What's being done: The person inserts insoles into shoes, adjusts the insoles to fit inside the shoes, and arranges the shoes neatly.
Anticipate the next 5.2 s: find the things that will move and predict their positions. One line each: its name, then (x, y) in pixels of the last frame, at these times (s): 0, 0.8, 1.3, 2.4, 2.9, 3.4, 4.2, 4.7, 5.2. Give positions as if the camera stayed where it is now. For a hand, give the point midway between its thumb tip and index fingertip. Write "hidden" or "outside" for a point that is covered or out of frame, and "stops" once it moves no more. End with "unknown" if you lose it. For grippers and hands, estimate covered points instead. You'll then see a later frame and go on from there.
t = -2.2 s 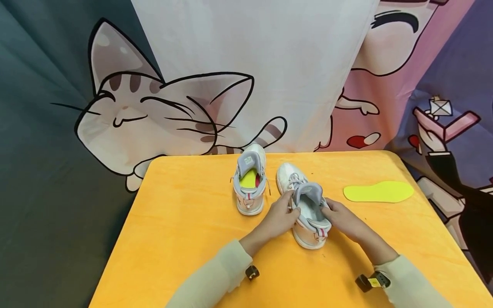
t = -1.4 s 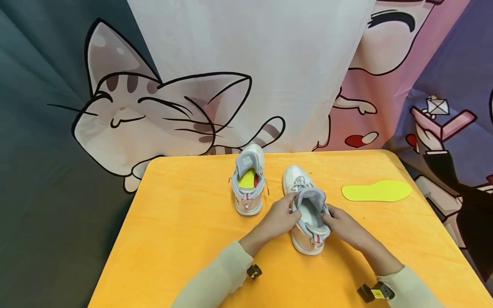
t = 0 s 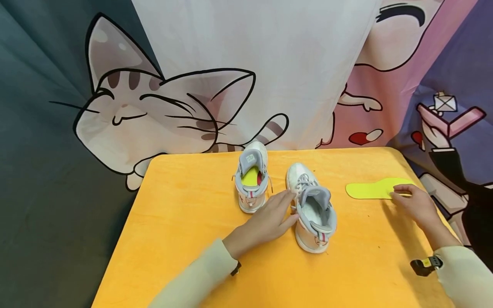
neon yellow insole: (380, 189) (380, 190) (381, 189) (369, 189) (372, 176) (349, 168) (303, 179) (298, 175) (295, 173)
left hand: (298, 205) (289, 216) (288, 215) (289, 204) (286, 195) (280, 183) (285, 178) stops
right hand: (393, 192) (395, 196) (396, 196) (392, 190) (388, 174) (366, 166) (318, 174) (319, 166) (323, 170)

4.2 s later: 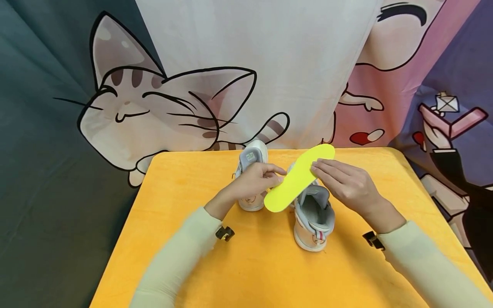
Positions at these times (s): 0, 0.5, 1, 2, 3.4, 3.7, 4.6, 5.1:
neon yellow insole: (300, 177) (296, 174) (294, 171) (303, 177) (300, 184) (304, 175) (302, 168) (317, 175)
left hand: (284, 177) (284, 178) (282, 176) (282, 170) (271, 152) (271, 156) (276, 163) (278, 168)
right hand: (316, 172) (317, 165) (322, 169) (306, 182) (306, 184) (302, 173) (307, 171) (323, 176)

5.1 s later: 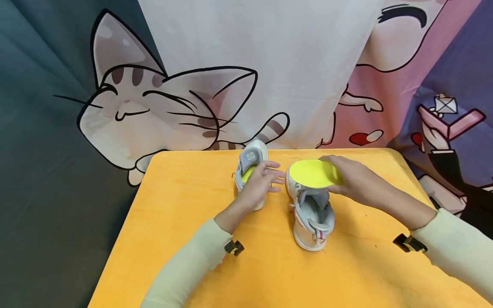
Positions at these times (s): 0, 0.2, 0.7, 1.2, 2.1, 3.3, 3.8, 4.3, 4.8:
white and peach sneaker: (310, 210) (310, 210) (310, 210) (312, 209) (312, 203) (306, 198) stops
neon yellow insole: (317, 175) (323, 178) (331, 180) (332, 182) (339, 184) (321, 193) (307, 190) (309, 191) (322, 194)
left hand: (279, 168) (287, 176) (293, 185) (307, 189) (304, 187) (298, 181) stops
right hand: (324, 175) (329, 180) (340, 183) (341, 185) (349, 186) (330, 197) (316, 192) (312, 194) (327, 202)

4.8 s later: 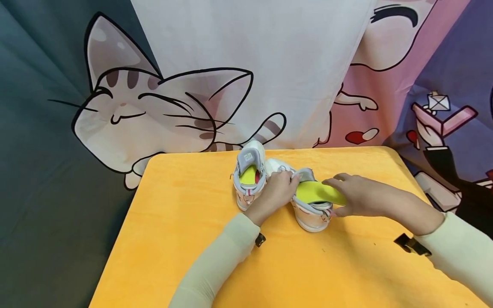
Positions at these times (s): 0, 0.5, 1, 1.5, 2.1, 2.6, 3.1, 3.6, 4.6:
neon yellow insole: (320, 192) (319, 192) (312, 192) (307, 192) (304, 191) (307, 192) (308, 193) (308, 193) (302, 191)
right hand: (325, 201) (331, 205) (330, 202) (323, 200) (313, 199) (314, 204) (322, 207) (318, 205) (306, 202)

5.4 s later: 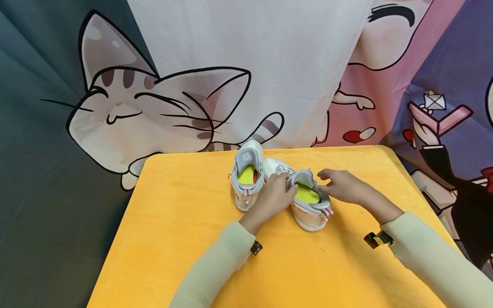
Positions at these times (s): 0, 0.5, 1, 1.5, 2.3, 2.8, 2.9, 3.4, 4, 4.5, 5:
neon yellow insole: (306, 194) (306, 194) (306, 194) (306, 194) (298, 188) (298, 189) (297, 189) (295, 187) hidden hidden hidden
right hand: (317, 183) (315, 195) (314, 195) (318, 189) (311, 216) (309, 217) (309, 217) (304, 216) (293, 204) stops

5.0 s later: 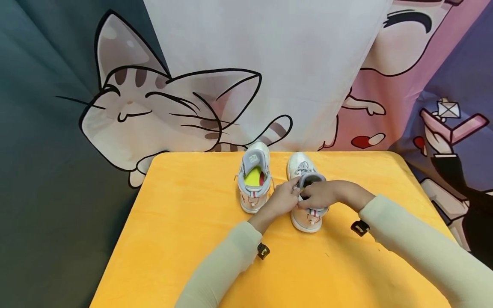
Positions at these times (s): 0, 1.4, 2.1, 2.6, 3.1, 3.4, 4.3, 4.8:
white and peach sneaker: (307, 192) (308, 193) (304, 190) (293, 179) stops
left hand: (301, 181) (301, 184) (297, 183) (286, 171) (273, 163) (240, 164) (246, 179) (251, 180)
right hand: (300, 209) (320, 182) (316, 190) (305, 179) (304, 180) (303, 182) stops

